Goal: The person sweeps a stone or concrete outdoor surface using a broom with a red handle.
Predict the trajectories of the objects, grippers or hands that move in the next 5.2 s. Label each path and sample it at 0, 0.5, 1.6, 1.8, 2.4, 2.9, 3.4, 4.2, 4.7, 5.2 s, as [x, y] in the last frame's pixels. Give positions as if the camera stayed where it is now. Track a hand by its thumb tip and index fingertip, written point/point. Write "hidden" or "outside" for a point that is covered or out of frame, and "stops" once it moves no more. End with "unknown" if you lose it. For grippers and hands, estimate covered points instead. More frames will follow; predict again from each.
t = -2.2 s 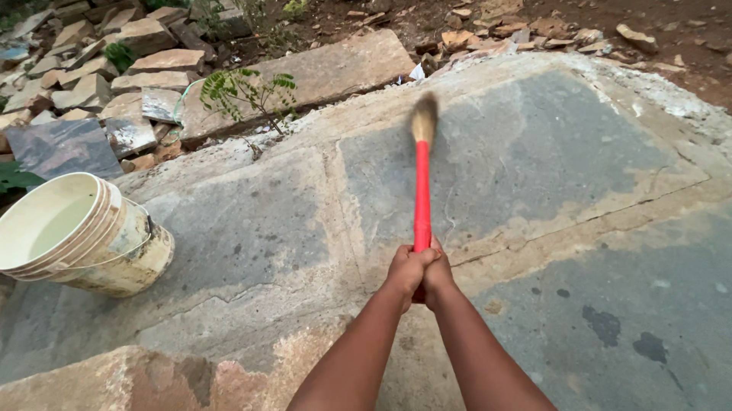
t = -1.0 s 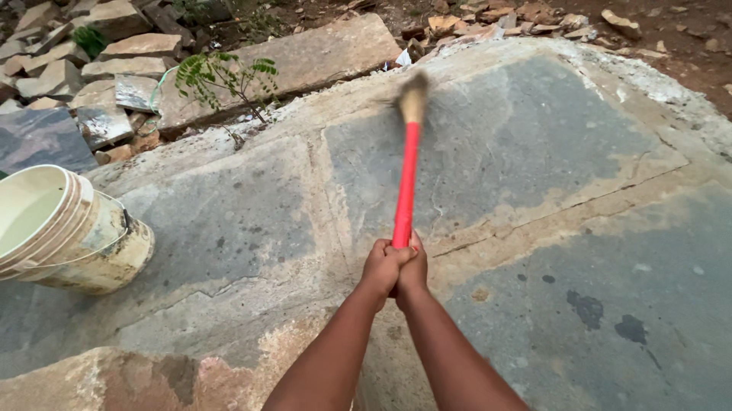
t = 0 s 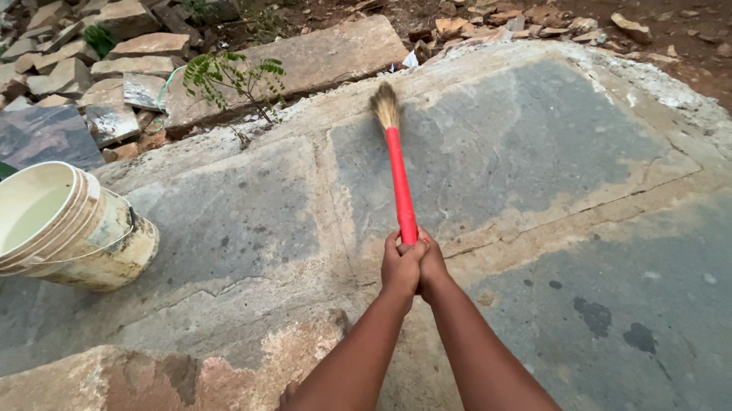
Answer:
red-handled grass broom: [399, 177] [500, 186] [431, 173] [487, 181] [401, 179] [479, 172] [426, 182] [418, 187] [484, 188] [404, 174]
left hand: [423, 243]/[399, 230] [438, 261]/[438, 237] [425, 257]/[413, 234] [436, 259]/[431, 239] [422, 249]/[405, 244] [434, 255]/[427, 237] [421, 252]/[412, 247] [418, 248]/[418, 260] [425, 253]/[411, 261] [397, 250]/[391, 265]
right hand: [400, 243]/[400, 226] [423, 244]/[455, 236] [407, 250]/[418, 225] [451, 243]/[430, 239] [405, 242]/[402, 228] [456, 241]/[428, 238] [425, 235]/[405, 246] [419, 245]/[409, 251] [427, 241]/[454, 226] [392, 246]/[402, 222]

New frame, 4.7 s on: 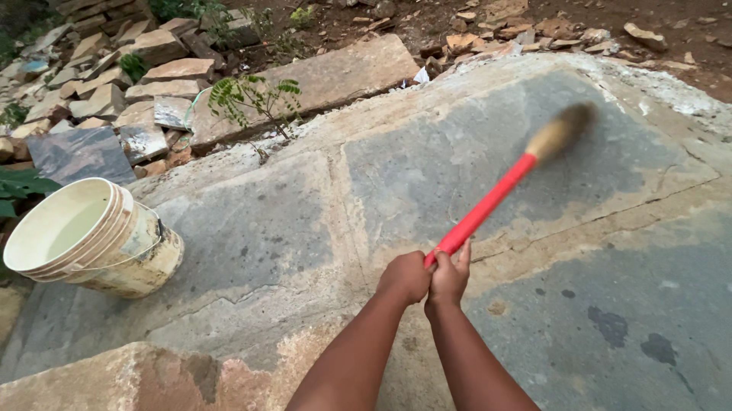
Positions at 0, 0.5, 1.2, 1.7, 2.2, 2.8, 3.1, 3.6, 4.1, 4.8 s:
red-handled grass broom: [494, 199] [415, 186] [492, 211] [418, 184] [533, 222] [439, 198] [406, 188] [502, 212] [464, 199] [488, 192]
left hand: [437, 263]/[423, 270] [409, 260]/[403, 274] [419, 277]/[418, 276] [406, 268]/[397, 272] [426, 271]/[426, 272] [413, 281]/[408, 283] [411, 272]/[401, 279] [426, 280]/[426, 277] [432, 283]/[427, 287] [438, 267]/[433, 266]
right hand: [439, 251]/[465, 237] [405, 256]/[414, 233] [433, 260]/[464, 246] [404, 261]/[430, 238] [448, 256]/[489, 252] [411, 255]/[427, 237] [406, 257]/[421, 240] [432, 262]/[469, 254] [425, 267]/[440, 242] [437, 251]/[466, 234]

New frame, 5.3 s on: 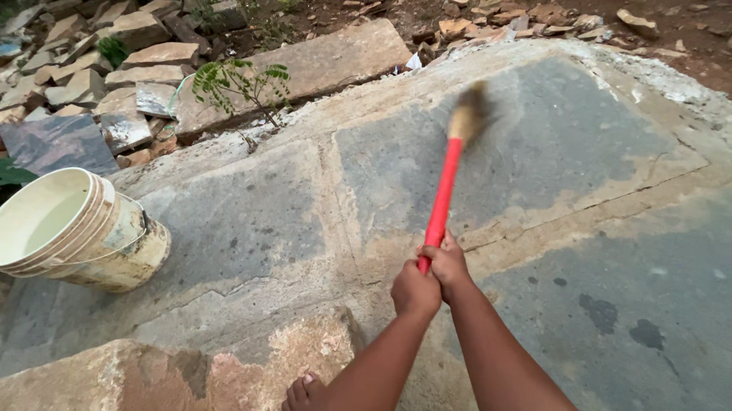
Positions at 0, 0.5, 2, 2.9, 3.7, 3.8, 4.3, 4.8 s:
red-handled grass broom: [446, 183] [433, 168] [421, 176] [485, 202] [477, 160] [496, 164] [454, 174] [476, 159]
left hand: [430, 265]/[421, 268] [424, 269]/[414, 263] [449, 243]/[416, 233] [439, 270]/[433, 275] [450, 246]/[435, 230] [455, 245]/[442, 230] [460, 235]/[445, 237] [454, 249]/[436, 230]
right hand: [420, 248]/[429, 227] [415, 250]/[438, 220] [416, 244]/[422, 222] [447, 261]/[424, 267] [445, 232]/[437, 230] [456, 229]/[445, 231] [451, 228]/[432, 243] [458, 228]/[445, 229]

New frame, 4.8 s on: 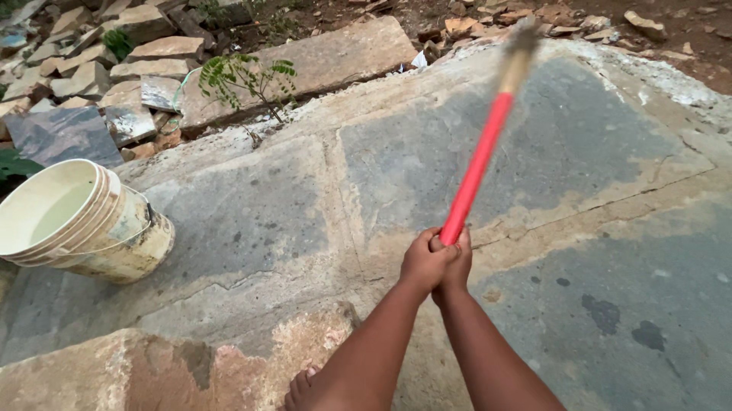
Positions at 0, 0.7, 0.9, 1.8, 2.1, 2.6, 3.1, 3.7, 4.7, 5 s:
red-handled grass broom: [482, 158] [529, 216] [521, 211] [471, 150] [553, 204] [520, 209] [435, 182] [493, 158] [416, 179] [455, 169]
left hand: [457, 248]/[439, 228] [455, 275]/[444, 274] [447, 271]/[438, 274] [443, 250]/[430, 240] [455, 266]/[449, 254] [450, 265]/[438, 271] [432, 250]/[419, 263] [443, 249]/[435, 237] [431, 257]/[411, 259] [438, 258]/[421, 248]
right hand: [461, 227]/[448, 227] [469, 267]/[451, 262] [460, 261]/[446, 257] [422, 243]/[440, 223] [443, 253]/[476, 254] [459, 260]/[449, 260] [433, 238]/[410, 250] [423, 237]/[444, 223] [404, 255]/[410, 239] [413, 249]/[424, 233]

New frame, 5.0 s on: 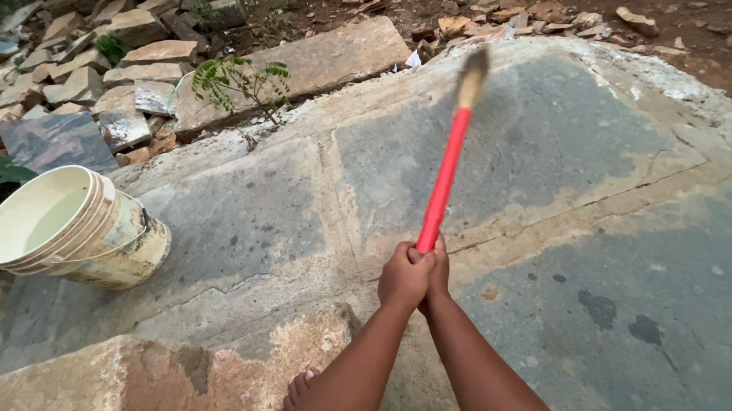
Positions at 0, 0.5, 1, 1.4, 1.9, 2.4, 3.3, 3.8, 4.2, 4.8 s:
red-handled grass broom: [448, 166] [481, 197] [420, 184] [391, 187] [386, 194] [456, 174] [413, 188] [422, 187] [526, 182] [464, 180]
left hand: [433, 255]/[416, 246] [429, 266]/[421, 273] [421, 255]/[409, 262] [418, 257]/[399, 261] [420, 265]/[400, 261] [439, 257]/[425, 242] [423, 263]/[410, 269] [436, 261]/[422, 262] [475, 249]/[461, 237] [447, 255]/[439, 263]
right hand: [408, 247]/[419, 230] [439, 259]/[430, 256] [425, 242]/[402, 256] [395, 265]/[399, 245] [413, 253]/[400, 256] [452, 241]/[430, 247] [422, 250]/[411, 253] [442, 248]/[427, 245] [487, 236]/[469, 236] [461, 242]/[439, 253]

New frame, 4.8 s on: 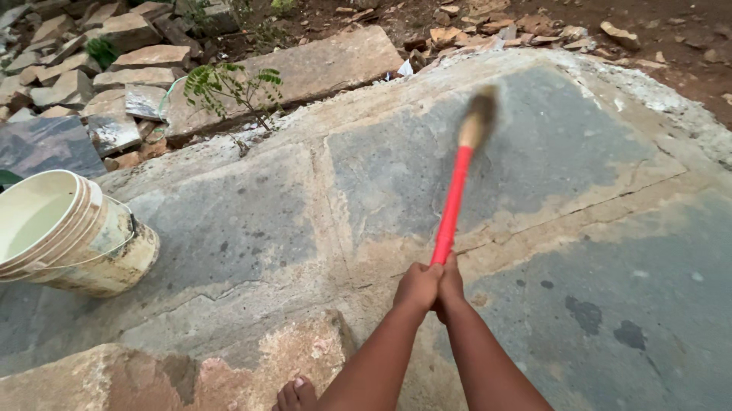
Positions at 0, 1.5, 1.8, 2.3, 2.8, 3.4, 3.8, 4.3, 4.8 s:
red-handled grass broom: [455, 192] [436, 180] [438, 183] [439, 187] [444, 188] [457, 164] [477, 167] [490, 176] [655, 196]
left hand: [439, 265]/[430, 273] [428, 237]/[430, 240] [427, 231]/[427, 232] [436, 222]/[436, 217] [433, 216]/[425, 221] [479, 184]/[479, 191] [526, 188]/[519, 188] [559, 203]/[535, 214] [689, 263]/[688, 275]
right hand: [452, 252]/[430, 263] [433, 232]/[419, 236] [431, 228]/[418, 231] [432, 223]/[417, 212] [436, 212]/[420, 224] [493, 211]/[482, 206] [540, 224]/[537, 202] [583, 241]/[564, 227] [705, 264]/[669, 267]

